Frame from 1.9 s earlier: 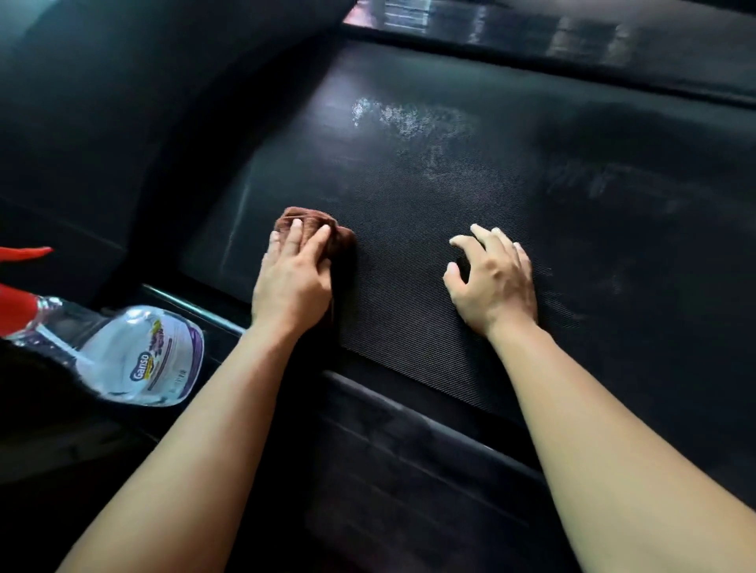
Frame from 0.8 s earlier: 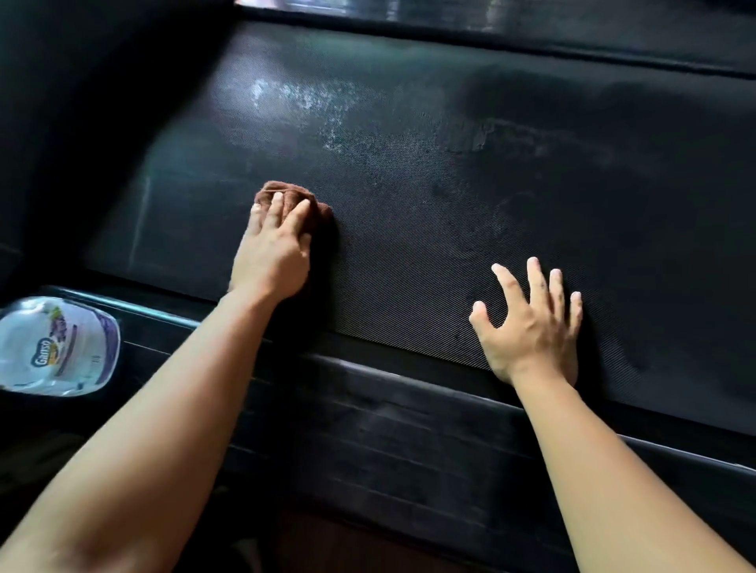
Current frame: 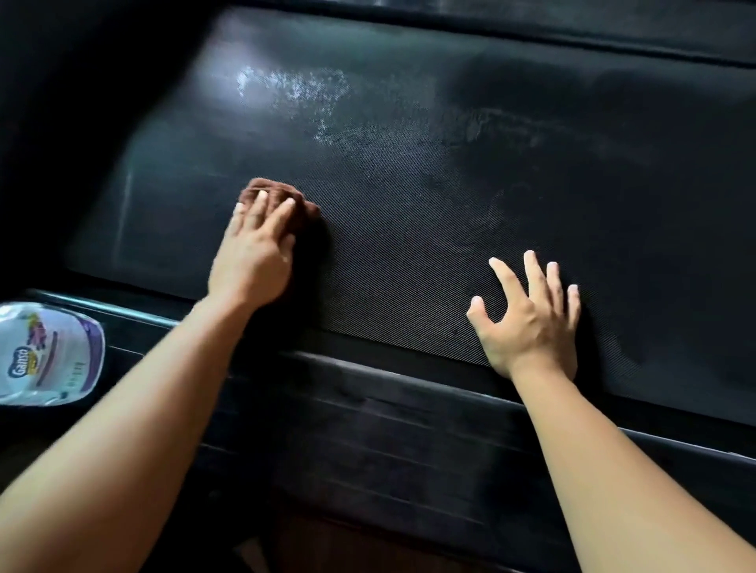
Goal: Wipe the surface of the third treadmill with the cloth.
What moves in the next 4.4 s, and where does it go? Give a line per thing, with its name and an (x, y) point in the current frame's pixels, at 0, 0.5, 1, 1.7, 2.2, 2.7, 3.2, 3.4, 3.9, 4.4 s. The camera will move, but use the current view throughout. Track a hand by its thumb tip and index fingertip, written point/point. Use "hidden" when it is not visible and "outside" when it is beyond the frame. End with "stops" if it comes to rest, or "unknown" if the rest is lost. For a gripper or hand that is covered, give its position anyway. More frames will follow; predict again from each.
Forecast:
brown cleaning cloth: (275, 202) (444, 223) (283, 151) (305, 194) (431, 176) (302, 186) (412, 239) (330, 217) (428, 214) (314, 186)
left hand: (287, 239)/(287, 201) (448, 267)/(453, 237) (296, 175)/(292, 140) (311, 235)/(317, 201) (437, 211)/(445, 192) (309, 220)/(313, 180) (410, 286)/(422, 252) (333, 257)/(339, 222) (428, 259)/(440, 223) (322, 221)/(323, 178)

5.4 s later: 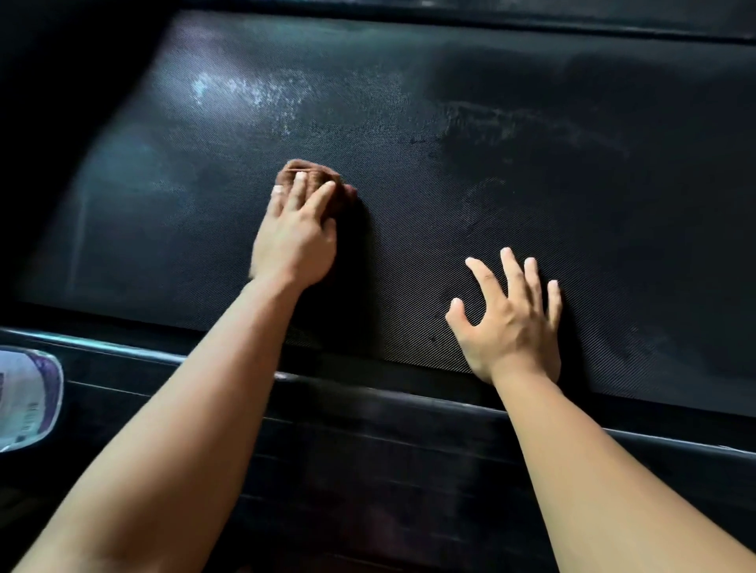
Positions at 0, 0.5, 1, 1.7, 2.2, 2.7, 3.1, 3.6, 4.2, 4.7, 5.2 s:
brown cleaning cloth: (313, 185) (310, 236) (402, 223) (419, 206) (356, 221) (517, 261) (393, 217) (507, 264) (527, 197) (396, 224) (517, 233)
left hand: (330, 220)/(327, 176) (319, 282)/(323, 241) (406, 266)/(414, 227) (428, 247)/(432, 207) (366, 258)/(366, 213) (516, 317)/(526, 276) (405, 256)/(404, 212) (510, 321)/(514, 280) (546, 237)/(534, 216) (408, 267)/(404, 223) (514, 282)/(527, 239)
right hand: (457, 302)/(474, 260) (457, 302)/(475, 259) (460, 302)/(474, 259) (491, 299)/(489, 281) (569, 329)/(582, 286) (567, 328)/(582, 279) stops

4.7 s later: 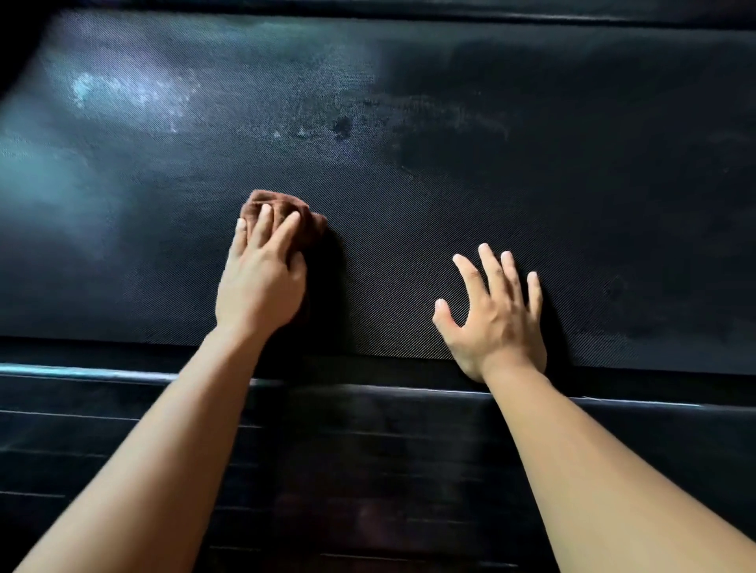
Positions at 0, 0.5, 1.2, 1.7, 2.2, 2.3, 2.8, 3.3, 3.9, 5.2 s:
brown cleaning cloth: (280, 215) (395, 215) (360, 174) (371, 245) (364, 173) (393, 181) (379, 232) (302, 196) (134, 159) outside
left hand: (296, 257)/(292, 214) (396, 263)/(409, 221) (375, 210)/(379, 167) (377, 300)/(383, 255) (376, 212)/(378, 170) (400, 225)/(407, 187) (376, 277)/(389, 242) (298, 238)/(304, 199) (142, 191)/(138, 154) (20, 94)/outside
right hand: (441, 301)/(461, 257) (442, 301)/(461, 255) (444, 302)/(463, 255) (443, 302)/(462, 256) (443, 301)/(462, 256) (443, 301)/(462, 255) (443, 302)/(461, 256) (439, 296)/(460, 263) (298, 225)/(311, 215) (192, 144)/(201, 112)

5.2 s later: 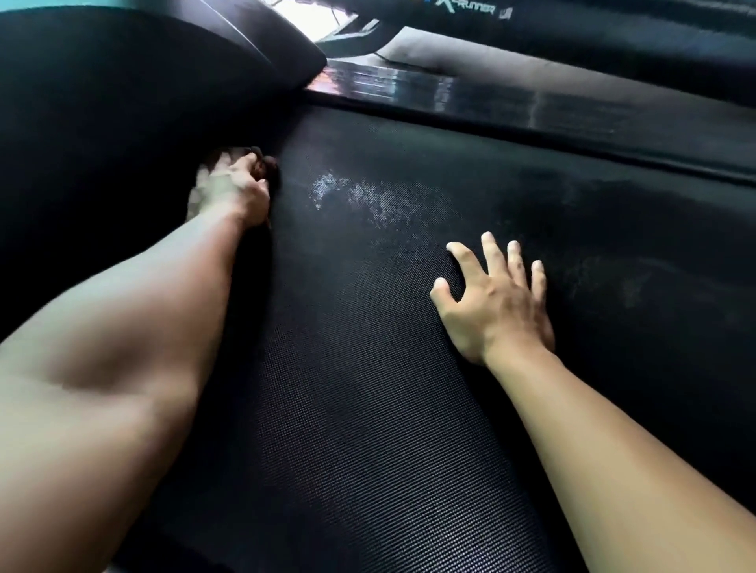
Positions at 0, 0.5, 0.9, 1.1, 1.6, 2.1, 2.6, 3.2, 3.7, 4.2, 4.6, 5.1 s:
brown cleaning cloth: (244, 164) (403, 199) (251, 175) (287, 156) (389, 192) (206, 172) (288, 126) (436, 150) (314, 124) (435, 152) (353, 145) (377, 158)
left hand: (261, 178)/(250, 154) (404, 231)/(422, 190) (266, 196)/(259, 165) (301, 175)/(299, 146) (396, 223)/(408, 185) (221, 187)/(210, 160) (299, 143)/(296, 117) (436, 188)/(452, 161) (326, 148)/(331, 118) (430, 189)/(456, 162) (351, 177)/(370, 142) (378, 189)/(395, 157)

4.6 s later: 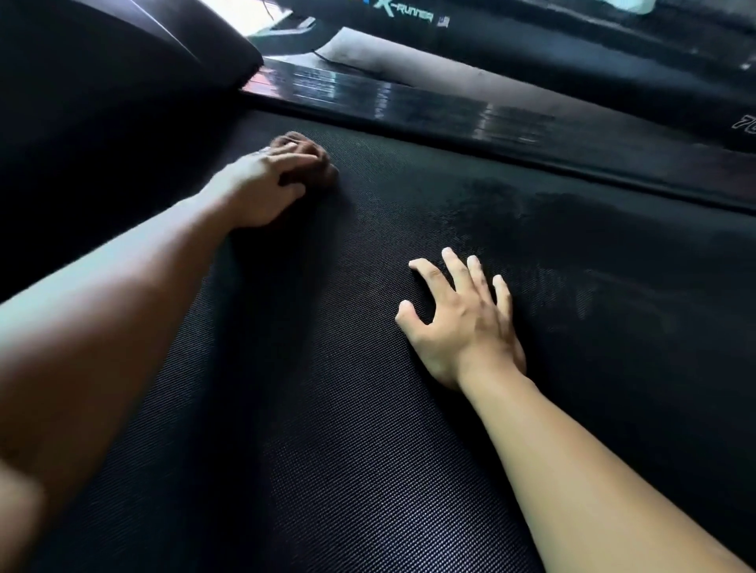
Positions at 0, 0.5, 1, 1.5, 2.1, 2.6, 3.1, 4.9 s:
brown cleaning cloth: (300, 157) (328, 171) (453, 220) (473, 273) (543, 287) (364, 251) (546, 264) (509, 175)
left hand: (300, 191)/(319, 154) (331, 204)/(347, 169) (466, 248)/(481, 213) (473, 319)/(487, 271) (560, 322)/(565, 272) (377, 285)/(374, 238) (555, 304)/(567, 265) (533, 209)/(528, 184)
right hand: (401, 300)/(413, 258) (402, 300)/(414, 258) (534, 330)/(546, 290) (610, 371)/(619, 325) (607, 371)/(618, 325) (605, 371)/(616, 324) (608, 370)/(617, 323) (619, 365)/(622, 310)

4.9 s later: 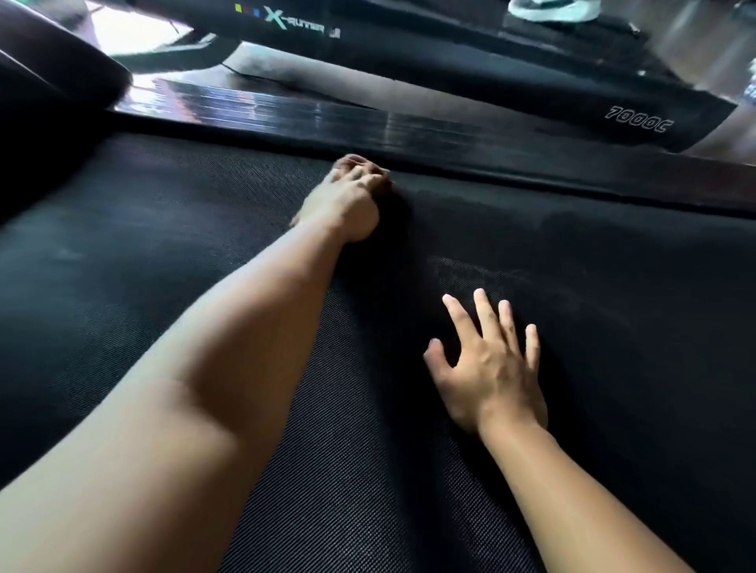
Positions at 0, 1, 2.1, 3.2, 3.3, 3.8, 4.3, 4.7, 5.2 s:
brown cleaning cloth: (358, 175) (368, 203) (410, 340) (587, 410) (574, 456) (399, 372) (628, 430) (393, 404) (554, 479)
left hand: (379, 205)/(383, 182) (374, 238)/(390, 209) (423, 397)/(423, 346) (613, 487)/(595, 423) (606, 550)/(582, 467) (425, 415)/(407, 356) (681, 514)/(627, 443) (422, 454)/(400, 390) (584, 572)/(559, 483)
right hand: (436, 339)/(450, 290) (434, 337)/(452, 291) (478, 395)/(482, 348) (665, 568)/(657, 489) outside/(659, 494) outside/(655, 493) stops

